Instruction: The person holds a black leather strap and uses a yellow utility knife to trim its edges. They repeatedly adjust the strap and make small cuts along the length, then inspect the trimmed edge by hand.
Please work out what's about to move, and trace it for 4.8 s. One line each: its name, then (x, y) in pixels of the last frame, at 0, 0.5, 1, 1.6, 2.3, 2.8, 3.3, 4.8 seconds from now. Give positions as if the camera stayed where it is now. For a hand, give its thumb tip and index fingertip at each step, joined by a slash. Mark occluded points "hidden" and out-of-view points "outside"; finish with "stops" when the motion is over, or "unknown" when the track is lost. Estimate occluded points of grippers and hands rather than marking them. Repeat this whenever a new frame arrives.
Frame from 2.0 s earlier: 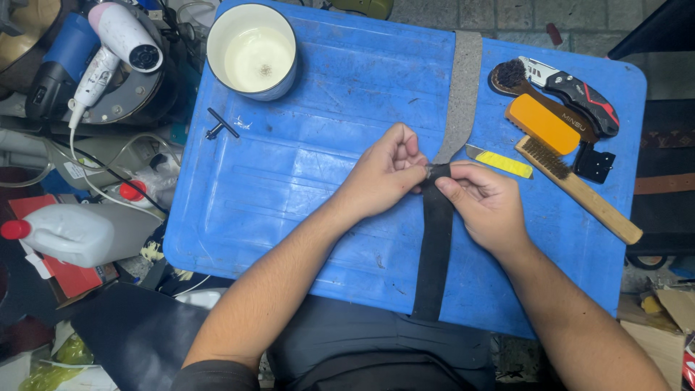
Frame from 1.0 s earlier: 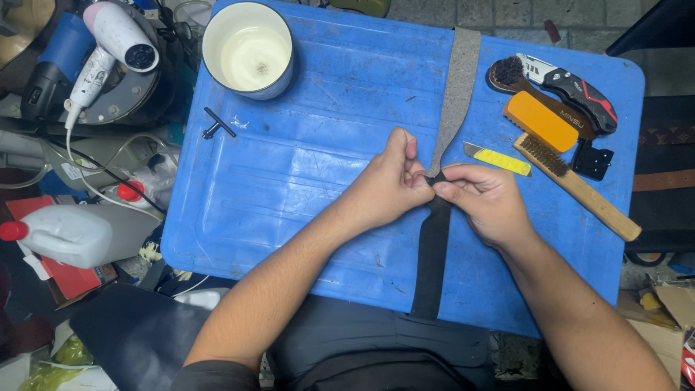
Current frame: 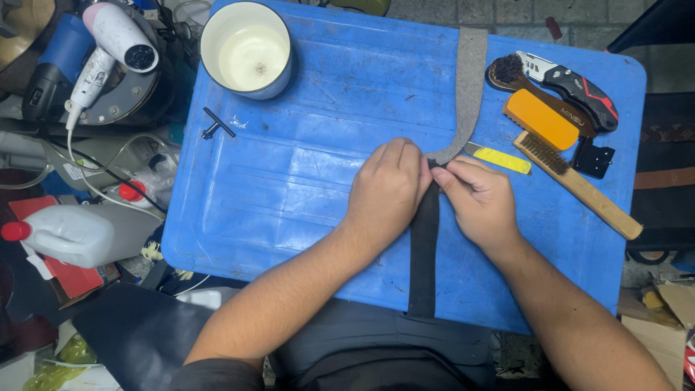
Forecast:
left hand: (423, 164)/(414, 162) (427, 169)/(417, 160) (426, 176)/(411, 169) (416, 171)/(412, 161) (426, 167)/(417, 150) (424, 175)/(411, 153) (425, 175)/(420, 147) (423, 179)/(412, 171)
right hand: (437, 172)/(440, 178) (439, 172)/(441, 176) (437, 180)/(439, 175) (444, 179)/(435, 169) (440, 177)/(442, 173) (442, 186)/(432, 172) (442, 181)/(434, 168) (438, 187)/(437, 182)

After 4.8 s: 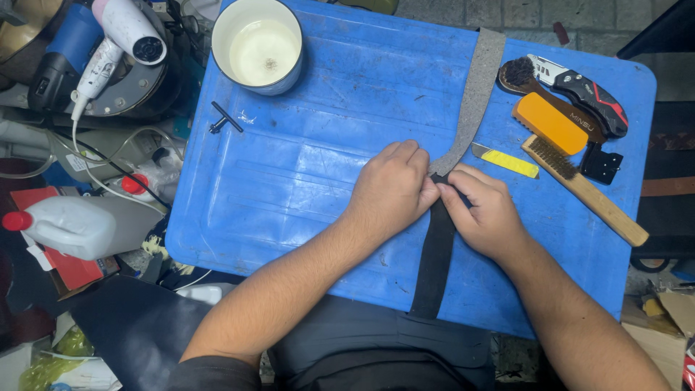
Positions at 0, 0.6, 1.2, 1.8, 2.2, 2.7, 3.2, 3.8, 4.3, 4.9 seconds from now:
black and gray leather strap: (439, 179) (439, 184) (442, 174) (447, 171) (455, 177) (449, 181) (450, 176) (452, 180) (455, 174) (457, 177)
yellow utility knife: (506, 162) (506, 162) (501, 164) (504, 173) (482, 186) (477, 186) (475, 179) (481, 185) (475, 179) (483, 182)
left hand: (428, 181)/(417, 172) (425, 186)/(414, 181) (435, 170)/(433, 163) (439, 177)/(437, 166) (443, 184)/(444, 174) (441, 183)/(442, 179) (444, 178)/(446, 171) (444, 179)/(443, 172) (447, 174)/(446, 167) (447, 176)/(448, 165)
right hand: (442, 188)/(442, 184) (443, 193)/(440, 182) (481, 172)/(489, 156) (486, 171)/(496, 151) (461, 197)/(465, 169) (456, 194)/(456, 171) (458, 185)/(456, 161) (457, 190)/(461, 166) (458, 182)/(459, 160) (459, 189)/(466, 164)

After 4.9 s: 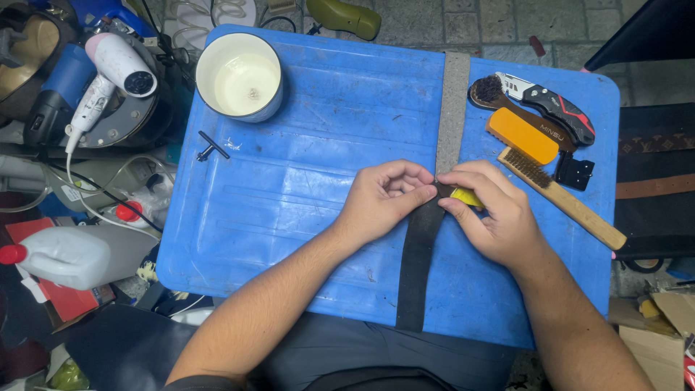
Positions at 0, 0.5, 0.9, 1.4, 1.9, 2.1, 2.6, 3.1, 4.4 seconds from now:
right hand: (441, 204)/(445, 180) (438, 199)/(444, 179) (437, 193)/(442, 176) (436, 192)/(444, 174) (437, 192)/(442, 170) (440, 192)/(444, 169) (441, 193)/(444, 171) stops

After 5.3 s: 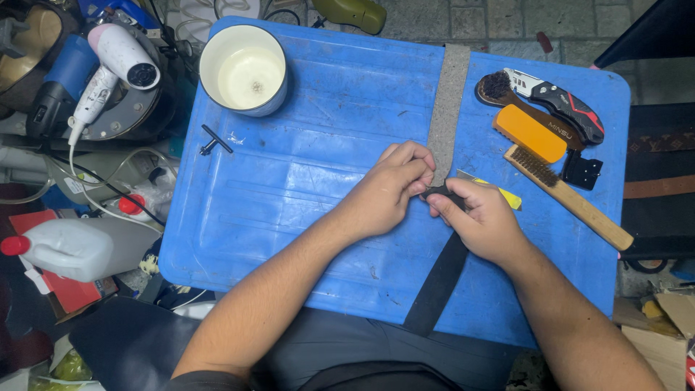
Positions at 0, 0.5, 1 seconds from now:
left hand: (424, 185)/(423, 183) (440, 189)/(440, 173) (431, 175)/(434, 179)

